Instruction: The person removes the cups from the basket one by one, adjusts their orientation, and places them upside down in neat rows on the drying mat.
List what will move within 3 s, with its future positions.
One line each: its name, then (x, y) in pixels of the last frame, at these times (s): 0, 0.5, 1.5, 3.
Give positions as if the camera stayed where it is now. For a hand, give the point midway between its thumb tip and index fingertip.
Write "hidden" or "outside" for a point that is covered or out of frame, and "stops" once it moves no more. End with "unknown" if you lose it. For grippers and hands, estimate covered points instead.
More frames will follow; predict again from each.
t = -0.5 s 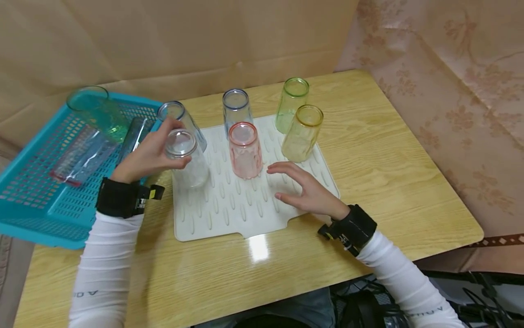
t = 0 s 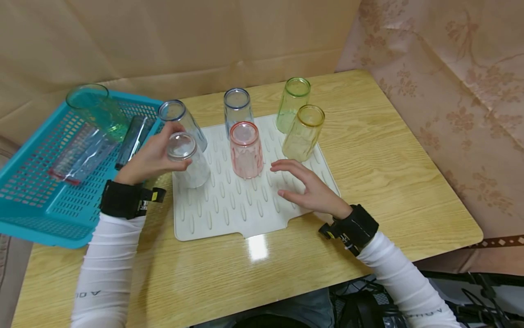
left hand: (189, 147) (185, 146) (174, 139) unknown

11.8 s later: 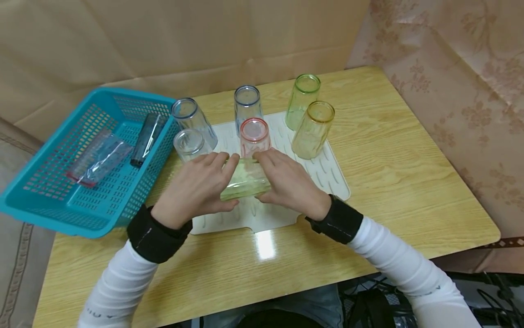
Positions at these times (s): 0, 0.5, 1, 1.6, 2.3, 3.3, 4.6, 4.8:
green glass: (242, 179) (241, 182) (244, 184) (234, 188) (257, 188) (264, 190) (324, 164) (327, 165)
left hand: (237, 182) (237, 184) (233, 189) (226, 195) (249, 197) (257, 198) (214, 202) (213, 203)
right hand: (258, 177) (256, 180) (261, 177) (283, 170) (278, 177) (264, 183) (323, 156) (326, 157)

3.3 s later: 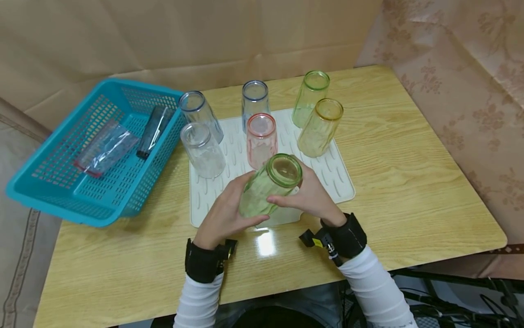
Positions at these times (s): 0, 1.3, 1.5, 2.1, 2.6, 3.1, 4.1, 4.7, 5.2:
green glass: (270, 186) (331, 163) (334, 163) (333, 166) stops
left hand: (263, 194) (218, 197) (218, 198) (219, 199) (216, 199) (175, 170) (148, 139) stops
right hand: (270, 179) (330, 155) (333, 155) (333, 159) (335, 157) (349, 149) (337, 161) stops

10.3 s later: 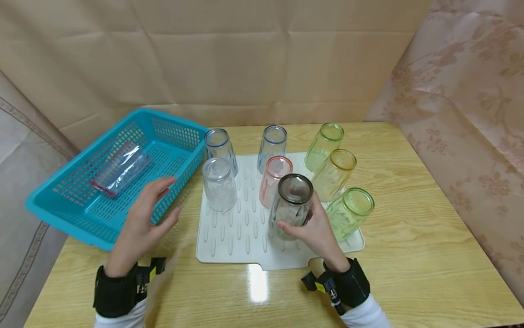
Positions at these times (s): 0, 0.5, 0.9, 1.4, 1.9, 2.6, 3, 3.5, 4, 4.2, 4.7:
smoky dark gray glass: (291, 206) (283, 217) (282, 220) stops
pale pink glass: (121, 169) (121, 169) (121, 169) (121, 169) (121, 169) (121, 169) (121, 169) (121, 169) (121, 169) (126, 167) (135, 164)
left hand: (179, 195) (174, 205) (174, 208) (174, 209) (176, 210) (177, 205) (144, 174) (121, 145) (123, 156) (125, 157) (131, 158)
right hand: (288, 203) (281, 214) (280, 216) (280, 217) (280, 218) (282, 218) (293, 210) (343, 197) (386, 194) (388, 197) (390, 202)

